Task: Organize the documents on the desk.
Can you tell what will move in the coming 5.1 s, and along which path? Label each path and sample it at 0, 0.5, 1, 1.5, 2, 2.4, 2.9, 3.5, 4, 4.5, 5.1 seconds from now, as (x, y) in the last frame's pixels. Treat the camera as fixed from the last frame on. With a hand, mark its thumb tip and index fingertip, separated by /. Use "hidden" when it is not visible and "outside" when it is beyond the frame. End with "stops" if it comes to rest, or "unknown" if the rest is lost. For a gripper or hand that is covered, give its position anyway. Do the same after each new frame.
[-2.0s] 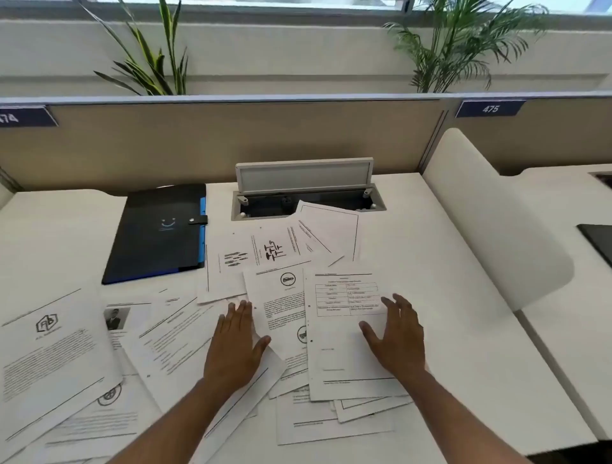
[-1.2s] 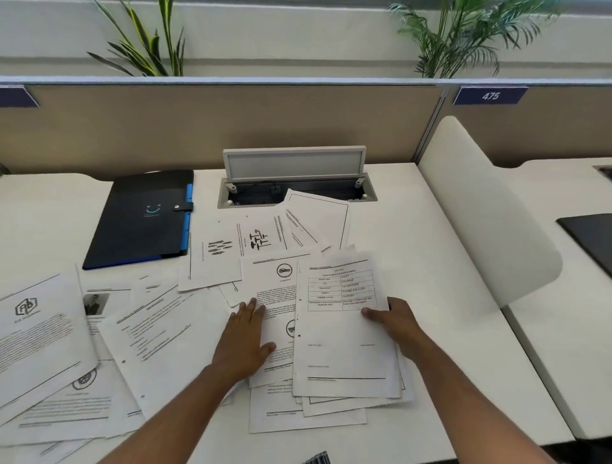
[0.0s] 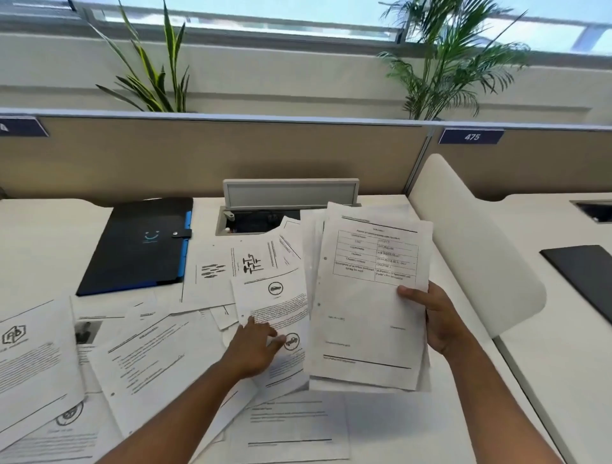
stack of printed documents: (371, 298) (306, 319) (283, 313) (289, 312) (250, 314) (247, 313) (257, 316) (254, 347) (262, 348) (248, 361) (192, 375)
bibliography title sheet: hidden hidden hidden hidden (338, 282) (353, 266) (333, 285) (344, 314) (345, 329) stops
sheets with round car logos: (274, 316) hidden hidden hidden hidden hidden hidden hidden hidden (295, 323) (269, 322)
left hand: (284, 336)/(275, 342) (278, 304)/(276, 296) (236, 303)/(237, 299) (246, 302)/(249, 294) (211, 305)/(209, 300) (215, 305)/(202, 293) (228, 308)/(239, 289) (220, 340)/(191, 309) (224, 342)/(221, 324) (211, 352)/(211, 335) (143, 378)/(156, 351)
right hand: (399, 289)/(393, 274) (338, 304)/(336, 293) (338, 329)/(336, 320) (336, 326)/(344, 325) (380, 306)/(379, 306) (386, 300)/(386, 297) (373, 314)/(372, 312) (375, 329)/(395, 321) (321, 363)/(338, 368) (303, 380)/(315, 389) (274, 374)/(280, 373)

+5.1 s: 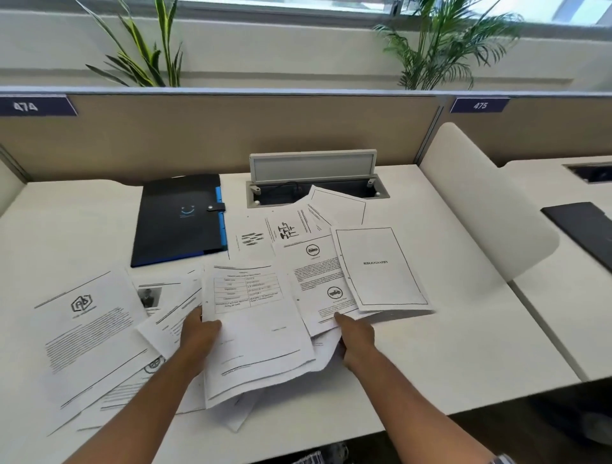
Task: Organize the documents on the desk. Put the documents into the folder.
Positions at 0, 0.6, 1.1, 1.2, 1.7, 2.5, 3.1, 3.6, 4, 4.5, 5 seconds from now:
stack of printed documents: (254, 327) (232, 332) (238, 317) (240, 313) (267, 300) (277, 298) (288, 266) (268, 254) (262, 234) (265, 266) (262, 275)
sheets with round car logos: (318, 277) (332, 278) (340, 276) (344, 273) (329, 233) (295, 242) hidden hidden hidden hidden hidden
left hand: (216, 330)/(221, 308) (192, 332)/(201, 309) (200, 313)/(196, 303) (202, 308)/(197, 302) (228, 302)/(214, 264) (246, 251)/(258, 254) (257, 251)/(233, 240) (233, 240)/(225, 229) (234, 241)/(194, 219) (245, 256)/(224, 246) (244, 280)/(232, 275)
right hand: (330, 320)/(334, 319) (366, 306)/(355, 318) (377, 288)/(373, 297) (382, 281)/(376, 288) (367, 268)/(366, 263) (345, 274)/(341, 269) (318, 231)/(327, 218) (288, 249)/(285, 238) (285, 237)/(292, 213) (279, 256)/(286, 241) (278, 280)/(281, 278)

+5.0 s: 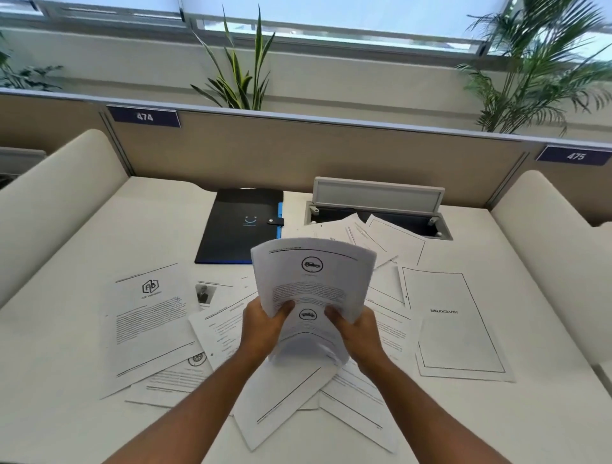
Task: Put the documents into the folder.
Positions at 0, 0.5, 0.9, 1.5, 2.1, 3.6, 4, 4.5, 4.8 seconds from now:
stack of printed documents: (311, 297) (303, 309) (276, 317) (268, 321) (281, 322) (278, 325) (260, 314) (277, 293) (297, 256)
sheet with AB hexagon logo: (151, 320) (151, 320) (153, 316) (150, 324) (174, 306) (164, 263) (241, 294) hidden hidden
left hand: (294, 298)/(282, 290) (237, 305)/(238, 309) (150, 329)/(142, 328) (143, 341)/(104, 340) (149, 317)/(143, 317) (154, 289)/(151, 275) (220, 304)/(220, 294) (251, 296)/(238, 276) (270, 269)/(254, 242)
right hand: (325, 305)/(329, 304) (320, 318)/(323, 312) (293, 323)/(297, 318) (285, 326)/(290, 323) (294, 329)/(300, 324) (285, 332)/(291, 325) (287, 321)/(286, 320) (301, 308)/(310, 297) (321, 283)/(328, 262)

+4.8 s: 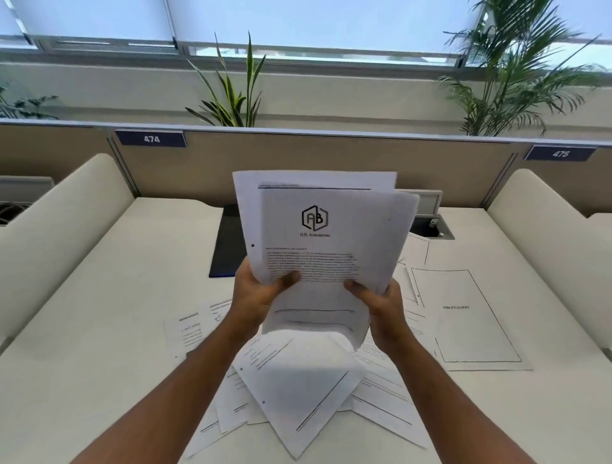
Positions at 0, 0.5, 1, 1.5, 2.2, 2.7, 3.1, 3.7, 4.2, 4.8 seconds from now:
stack of printed documents: (320, 258) (339, 278) (344, 283) (331, 293) (280, 312) (281, 312) (279, 313) (291, 312) (313, 310) (327, 314)
sheets with tool illustrations: (341, 250) (341, 250) (341, 250) (341, 250) (336, 256) (335, 256) (352, 249) (342, 289) (326, 318) hidden
left hand: (297, 272)/(277, 249) (325, 281)/(307, 262) (328, 269)/(309, 260) (316, 300)/(297, 290) (263, 314)/(253, 306) (263, 313)/(251, 307) (263, 313)/(251, 308) (283, 300)/(279, 298) (283, 291)/(283, 301) (276, 295)/(283, 302)
right hand: (345, 283)/(350, 263) (354, 282)/(362, 265) (361, 266)/(368, 256) (342, 297)/(348, 288) (352, 271)/(364, 281) (349, 269)/(357, 270) (382, 260)/(384, 262) (384, 278)/(376, 286) (369, 294)/(369, 290) (386, 276)/(379, 284)

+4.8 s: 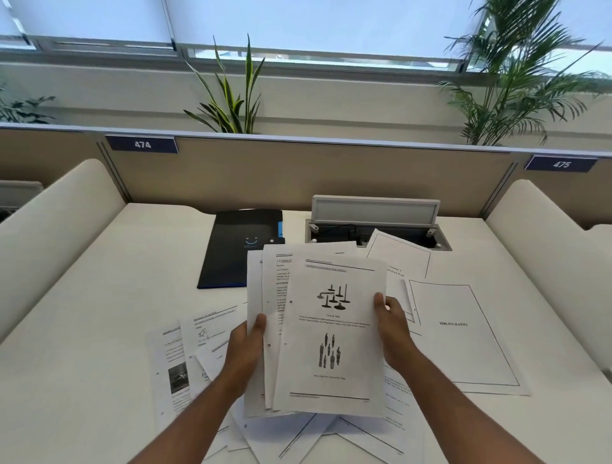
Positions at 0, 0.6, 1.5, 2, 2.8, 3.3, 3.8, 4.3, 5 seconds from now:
stack of printed documents: (316, 333) (311, 276) (301, 311) (321, 296) (301, 336) (306, 306) (299, 311) (290, 307) (282, 359)
left hand: (262, 313)/(270, 320) (287, 291)/(273, 280) (287, 300)/(272, 293) (278, 317)/(274, 310) (248, 310)/(229, 301) (252, 316)/(243, 311) (249, 306)/(209, 279) (257, 290)/(254, 298) (255, 367)/(250, 364)
right hand: (378, 293)/(372, 300) (344, 268)/(344, 267) (315, 302)/(319, 296) (329, 308)/(335, 293) (342, 322)/(352, 308) (346, 311)/(354, 303) (353, 300)/(350, 295) (353, 282)/(358, 269) (391, 325)/(400, 321)

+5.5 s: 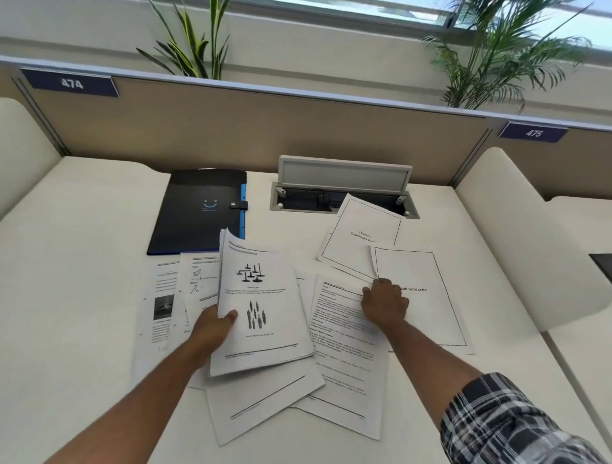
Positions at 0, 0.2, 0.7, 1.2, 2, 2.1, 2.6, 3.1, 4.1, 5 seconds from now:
stack of printed documents: (260, 304) (259, 303) (216, 294) (179, 321) (160, 333) (162, 331) (174, 318) (235, 294) (267, 289) (263, 292)
bibliography title sheet: (421, 297) (420, 291) (341, 264) (284, 315) (245, 365) (243, 367) (259, 354) (329, 306) (372, 247) (370, 235)
bordered chapter title sheets: (361, 237) (361, 237) (361, 237) (361, 237) (361, 237) (361, 237) (361, 237) (361, 237) (361, 237) (348, 229)
hole-punched sheet with short text: (260, 387) (260, 387) (260, 387) (260, 387) (260, 387) (260, 387) (276, 340) hidden hidden hidden
left hand: (234, 311)/(231, 307) (234, 310)/(231, 304) (191, 308)/(185, 303) (149, 339)/(152, 331) (131, 347)/(138, 341) (134, 345)/(140, 339) (145, 332)/(152, 324) (205, 301)/(203, 291) (239, 292)/(234, 287) (233, 296)/(228, 288)
right hand: (368, 288)/(376, 287) (371, 285)/(378, 279) (315, 292)/(320, 271) (238, 342)/(249, 332) (266, 324)/(295, 310) (265, 329)/(289, 317) (287, 314)/(291, 311) (366, 295)/(366, 292) (372, 252)/(412, 251) (384, 251)/(389, 243)

